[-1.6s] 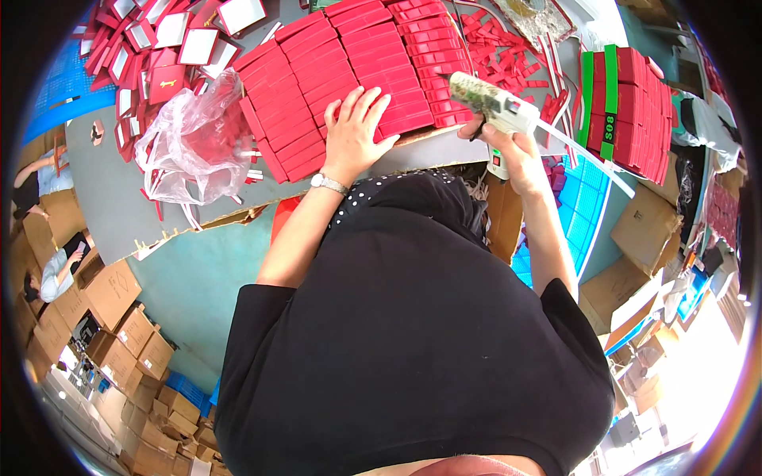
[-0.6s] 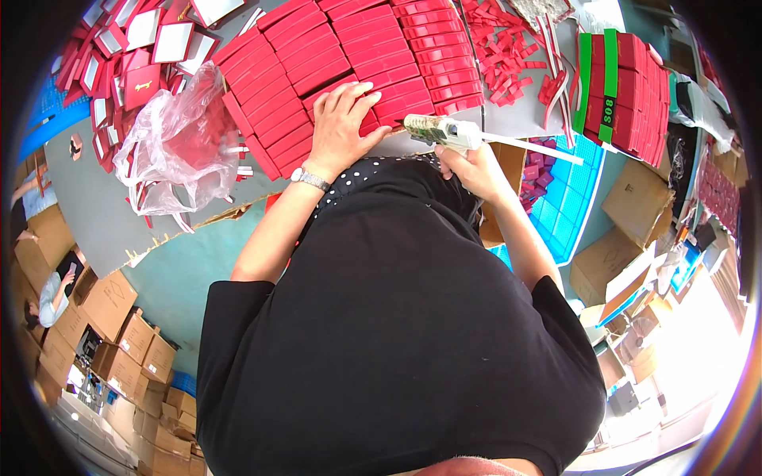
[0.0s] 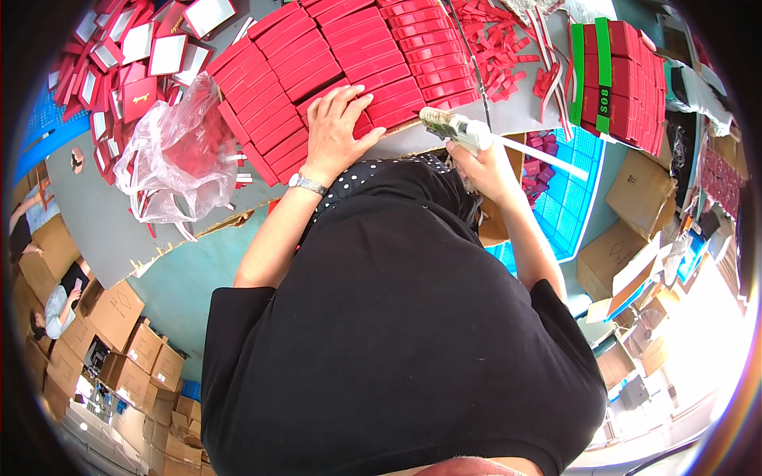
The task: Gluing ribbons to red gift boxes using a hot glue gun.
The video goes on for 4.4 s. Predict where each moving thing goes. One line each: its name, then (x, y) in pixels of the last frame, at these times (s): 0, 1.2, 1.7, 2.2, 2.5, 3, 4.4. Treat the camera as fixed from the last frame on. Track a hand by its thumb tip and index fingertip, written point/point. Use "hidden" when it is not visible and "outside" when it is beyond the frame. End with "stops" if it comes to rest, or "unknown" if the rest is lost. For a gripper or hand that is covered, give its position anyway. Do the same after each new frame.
white hot glue gun: (457, 129) (453, 116) (435, 114) (425, 107) (442, 102) (434, 99) (420, 84)
right hand: (448, 145)/(447, 134) (442, 131)/(444, 122) (427, 132)/(423, 115) (417, 124)/(415, 109) (433, 116)/(435, 115) (425, 117)/(422, 107) (413, 104)/(409, 85)

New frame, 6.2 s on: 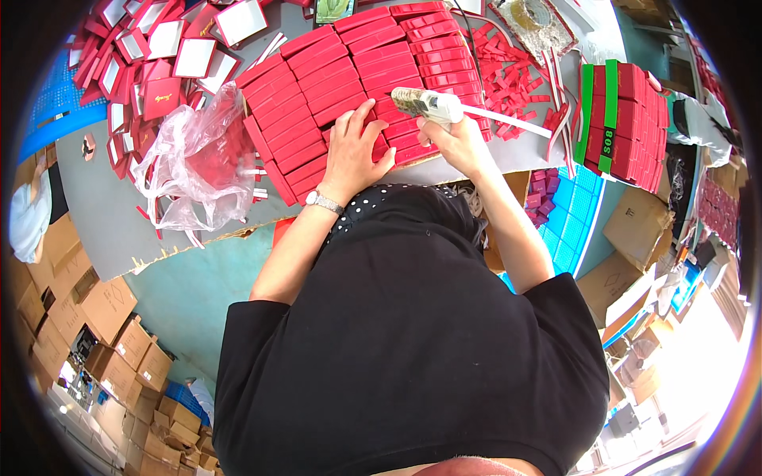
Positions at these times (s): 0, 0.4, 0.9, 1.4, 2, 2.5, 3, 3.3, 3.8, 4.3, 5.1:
white hot glue gun: (429, 105) (439, 102) (448, 103) (567, 45) (554, 45) hidden hidden hidden hidden hidden hidden
red ribbon bow: hidden hidden hidden hidden hidden (515, 105) (417, 153) (415, 153) (414, 153) (427, 148) (423, 151)
right hand: (421, 121)/(418, 109) (429, 120)/(428, 112) (440, 119)/(439, 111) (553, 41)/(548, 42) (507, 90)/(503, 79) (513, 98)/(514, 94) (433, 151)/(433, 147) (430, 151)/(431, 145) (427, 145)/(430, 139) (443, 137)/(448, 135) (463, 151)/(456, 149)

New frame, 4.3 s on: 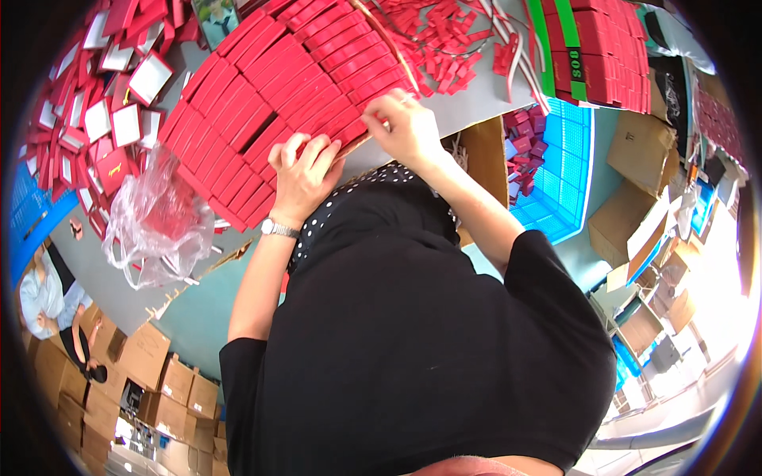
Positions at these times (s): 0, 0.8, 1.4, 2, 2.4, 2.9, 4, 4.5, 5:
red ribbon bow: hidden (377, 133) (331, 136) (335, 131) (340, 126) (335, 130) stops
red ribbon bow: hidden hidden hidden hidden hidden hidden (343, 171) (343, 169) (358, 160)
left hand: (335, 161)/(344, 141) (366, 141)/(362, 127) (318, 146)/(314, 143) (320, 139)/(316, 140) (321, 144)/(316, 139) (328, 147)/(320, 137) (310, 156)/(314, 146) (344, 188)/(335, 174) (326, 182)/(322, 175)
right hand: (371, 114)/(376, 109) (391, 124)/(385, 124) (346, 122)/(350, 111) (349, 114)/(348, 108) (365, 96)/(361, 88) (351, 121)/(353, 113) (360, 176)/(348, 172) (353, 177)/(353, 167) (370, 164)/(374, 156)

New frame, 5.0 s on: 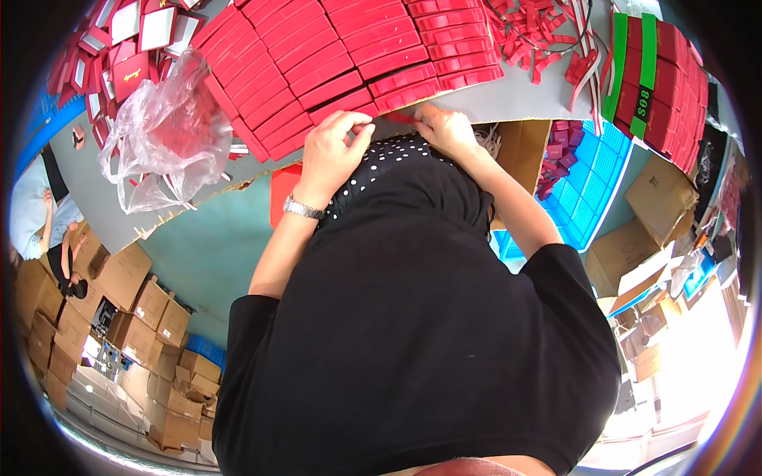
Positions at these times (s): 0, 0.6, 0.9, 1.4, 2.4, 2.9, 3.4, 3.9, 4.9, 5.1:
red ribbon bow: (401, 118) (399, 85) (392, 71) (393, 71) stops
red ribbon bow: hidden hidden hidden hidden hidden (523, 72) (389, 76) (387, 55) (394, 51) (394, 53)
left hand: (370, 131)/(367, 123) (381, 93)/(377, 89) (375, 77)/(358, 72) (376, 77)/(351, 68) (370, 85)/(388, 71) (370, 79)/(377, 65) (366, 88)/(368, 87) (363, 94)/(370, 67) (368, 88)/(392, 50) (358, 89)/(384, 48)
right hand: (414, 125)/(420, 118) (417, 79)/(422, 74) (410, 64)/(419, 59) (411, 64)/(418, 58) (413, 55)/(425, 55) (519, 83)/(529, 84) (412, 71)/(412, 65) (410, 47)/(408, 40) (404, 42)/(412, 34) (439, 36)/(451, 36)

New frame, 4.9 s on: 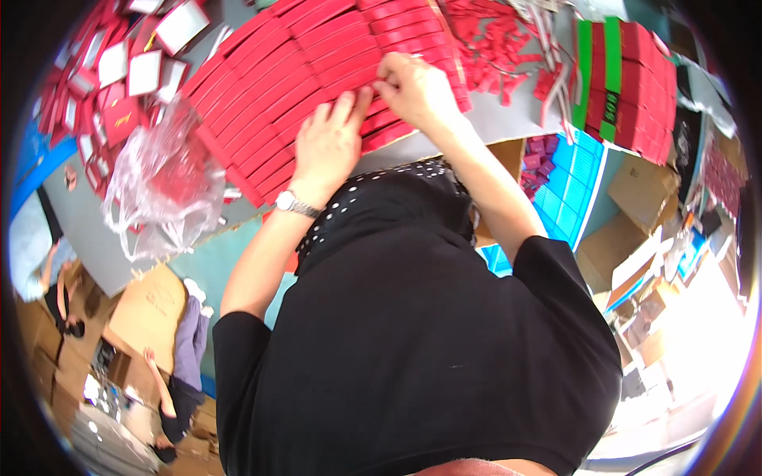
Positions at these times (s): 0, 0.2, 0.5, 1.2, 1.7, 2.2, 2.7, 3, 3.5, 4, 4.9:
red ribbon bow: hidden hidden (502, 100) (377, 120) (354, 83) (356, 81) stops
red ribbon bow: hidden hidden hidden hidden hidden hidden hidden (492, 82) (407, 106) (349, 71) (349, 71)
left hand: (349, 130)/(369, 92) (340, 132)/(361, 90) (344, 132)/(372, 90) (367, 125)/(363, 119) (340, 127)/(341, 99) (344, 131)/(344, 94) (341, 122)/(359, 80) (333, 120)/(357, 76) (378, 128)/(362, 101) (335, 114)/(331, 99) (336, 120)/(336, 79)
right hand: (379, 82)/(386, 74) (411, 73)/(422, 73) (496, 95)/(506, 98) (389, 122)/(390, 110) (372, 78)/(373, 71) (371, 73)/(376, 68) (369, 71)/(375, 66) (484, 76)/(491, 83) (428, 103)/(431, 92) (363, 65)/(373, 64) (360, 64)/(378, 64)

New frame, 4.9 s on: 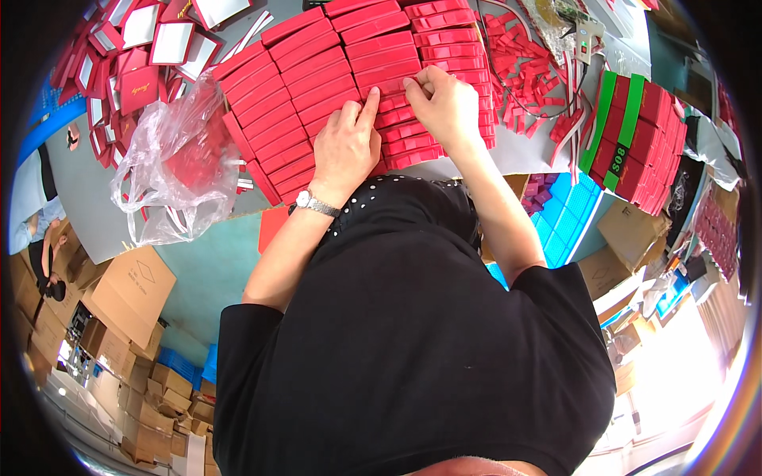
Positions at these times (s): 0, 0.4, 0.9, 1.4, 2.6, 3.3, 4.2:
white hot glue gun: (583, 33) (583, 33) (583, 33) (583, 33) (436, 90) (444, 89) (464, 87)
left hand: (368, 132)/(376, 92) (368, 131)/(375, 92) (368, 117)/(371, 86) (421, 134)/(414, 81) (380, 129)/(372, 91) (381, 130)/(373, 92) (375, 124)/(372, 92)
right hand: (402, 82)/(418, 86) (414, 83)/(426, 74) (379, 139)/(381, 93) (498, 78)/(506, 56) (432, 130)/(428, 107) (437, 126)/(439, 119) (451, 124)/(455, 110)

